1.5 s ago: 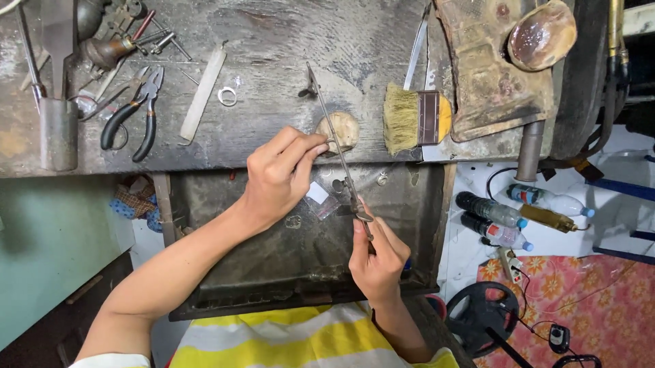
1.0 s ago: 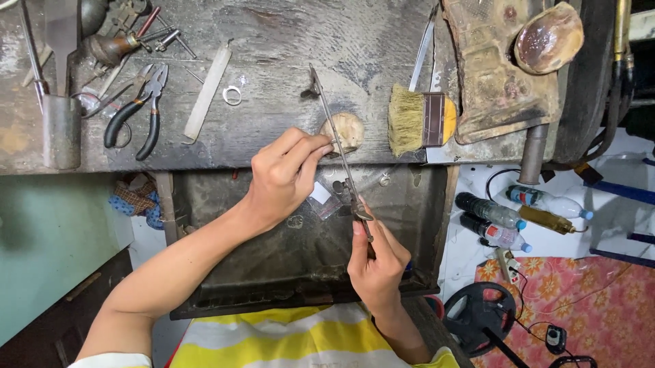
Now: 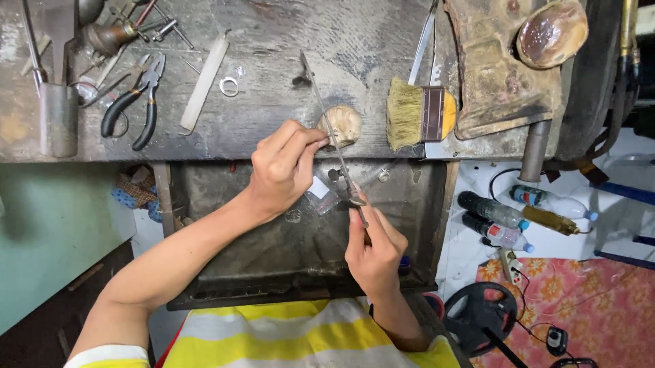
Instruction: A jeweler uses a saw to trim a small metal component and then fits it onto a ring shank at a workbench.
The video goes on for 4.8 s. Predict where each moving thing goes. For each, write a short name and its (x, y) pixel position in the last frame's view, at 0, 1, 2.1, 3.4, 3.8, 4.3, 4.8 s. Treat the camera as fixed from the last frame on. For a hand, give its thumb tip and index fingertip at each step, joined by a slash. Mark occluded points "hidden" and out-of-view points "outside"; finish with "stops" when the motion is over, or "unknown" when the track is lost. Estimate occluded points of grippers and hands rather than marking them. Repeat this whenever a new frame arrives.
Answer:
jeweler's saw: (336, 144) (347, 175) (338, 150) (338, 149) (336, 146) (337, 145) (349, 170)
right hand: (358, 217)/(358, 200) (360, 221)/(356, 208) (359, 208)/(352, 188) (362, 213)/(356, 189) (362, 215)/(357, 190) (362, 214)/(357, 190) (360, 232)/(360, 227)

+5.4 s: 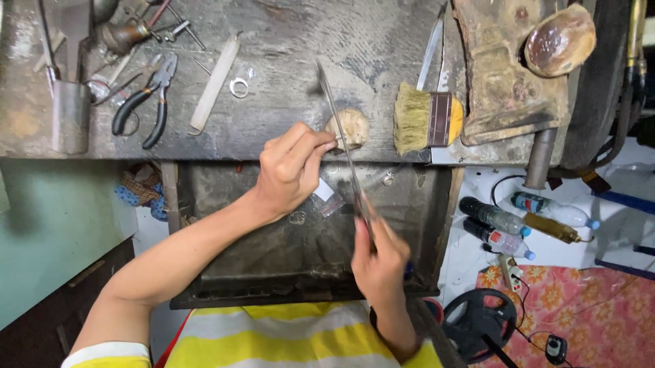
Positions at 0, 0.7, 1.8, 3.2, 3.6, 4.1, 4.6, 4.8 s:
jeweler's saw: (347, 151) (344, 132) (351, 142) (361, 152) (359, 147) (350, 142) stops
right hand: (358, 225)/(361, 201) (357, 205)/(351, 195) (358, 212)/(348, 210) (369, 219)/(366, 197) (367, 216)/(363, 191) (363, 210)/(361, 187) (360, 207)/(360, 184) (359, 206)/(360, 184)

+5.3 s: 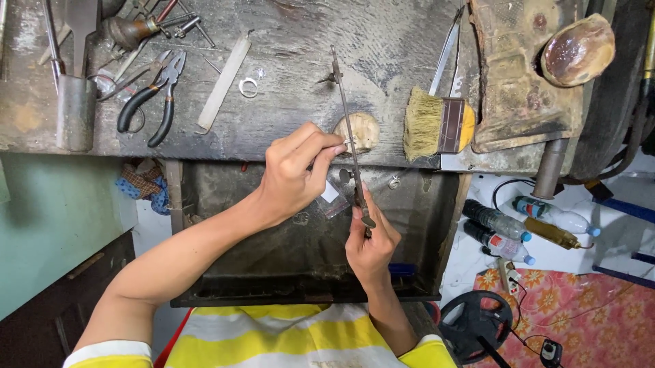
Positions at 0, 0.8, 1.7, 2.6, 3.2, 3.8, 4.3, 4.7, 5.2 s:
jeweler's saw: (352, 143) (358, 146) (359, 157) (368, 184) (358, 176) (352, 137) (366, 189) (365, 182) (374, 168)
right hand: (363, 211)/(366, 189) (373, 217)/(372, 194) (364, 220)/(366, 199) (372, 249)/(375, 230) (370, 243)/(372, 219) (363, 221)/(367, 199) (370, 254)/(370, 234) (369, 250)/(373, 230) (373, 246)/(377, 224)

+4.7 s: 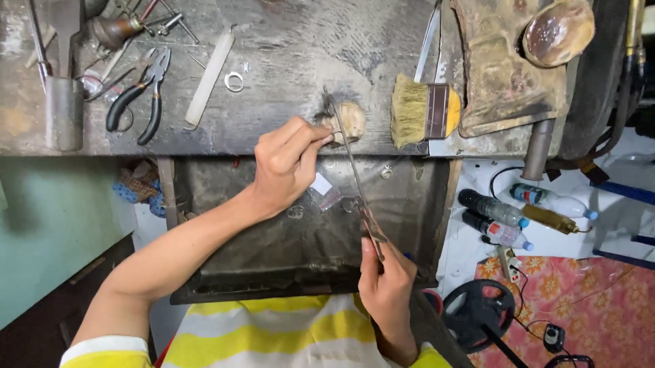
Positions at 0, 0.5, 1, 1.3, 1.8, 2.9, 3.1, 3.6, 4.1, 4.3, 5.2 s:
jeweler's saw: (355, 176) (364, 162) (354, 149) (350, 146) (347, 158) (345, 148) (349, 165) (348, 161) (344, 148) (355, 179) (345, 149)
right hand: (362, 242)/(365, 222) (366, 239)/(369, 216) (367, 218)/(365, 197) (364, 216)/(360, 193) (357, 223)/(360, 214) (357, 212)/(355, 200) (363, 229)/(358, 214) (357, 222)/(358, 207) (352, 222)/(356, 201) (360, 237)/(360, 236) (358, 216)/(356, 196)

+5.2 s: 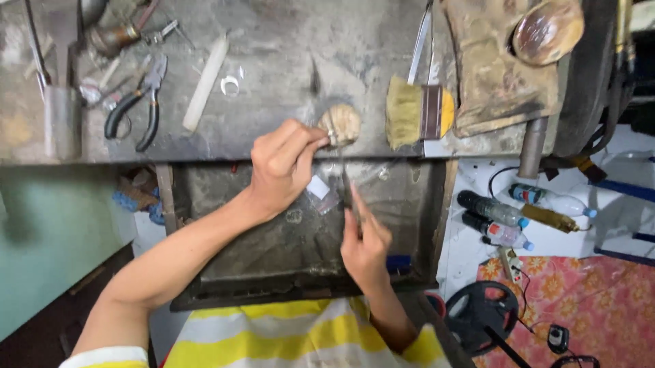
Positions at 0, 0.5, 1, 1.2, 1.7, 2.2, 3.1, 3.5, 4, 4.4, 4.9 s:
jeweler's saw: (339, 148) (351, 177) (338, 143) (350, 179) (349, 152) (344, 149) (350, 174) (351, 177) (334, 132) (335, 130) (338, 150)
left hand: (322, 133)/(327, 139) (320, 134)/(319, 139) (323, 134)/(321, 137) (322, 135)/(320, 138) (322, 137)/(326, 136) (323, 136)/(328, 139) (322, 135)/(315, 144) (324, 136)/(325, 141) stops
right hand: (354, 215)/(351, 194) (359, 240)/(362, 227) (350, 216)/(355, 226) (358, 244)/(361, 241) (370, 223)/(367, 203) (359, 216)/(358, 195) (361, 236)/(367, 256) (364, 229)/(355, 220) (356, 203)/(344, 193) (354, 204)/(346, 218) (357, 215)/(347, 209)

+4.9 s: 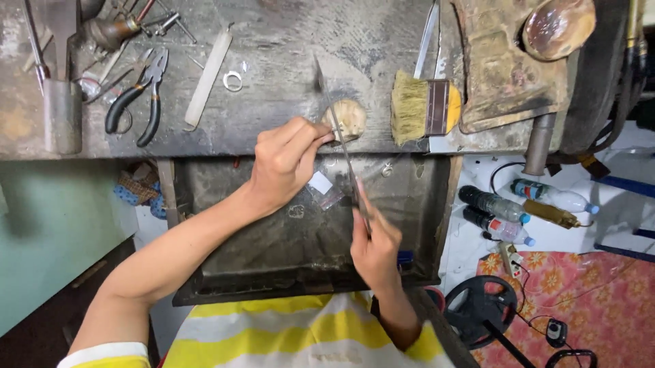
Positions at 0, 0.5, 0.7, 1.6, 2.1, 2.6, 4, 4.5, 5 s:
jeweler's saw: (344, 146) (357, 174) (345, 134) (353, 177) (348, 151) (347, 155) (399, 147) (398, 143) (395, 143)
small silver metal component: (337, 133) (337, 133) (338, 130) (336, 132) (336, 135) (336, 134) (319, 121) (331, 137) (334, 142)
left hand: (329, 132)/(332, 137) (328, 132)/(325, 138) (329, 131)/(324, 136) (328, 131)/(322, 139) (328, 131)/(331, 137) (328, 132)/(330, 139) (318, 122)/(322, 121) (326, 141)/(329, 125) (326, 137)/(335, 133)
right hand: (363, 212)/(352, 205) (364, 231)/(365, 212) (356, 211)/(357, 206) (365, 236)/(374, 245) (363, 211)/(354, 211) (364, 212)/(352, 216) (393, 217)/(393, 197) stops

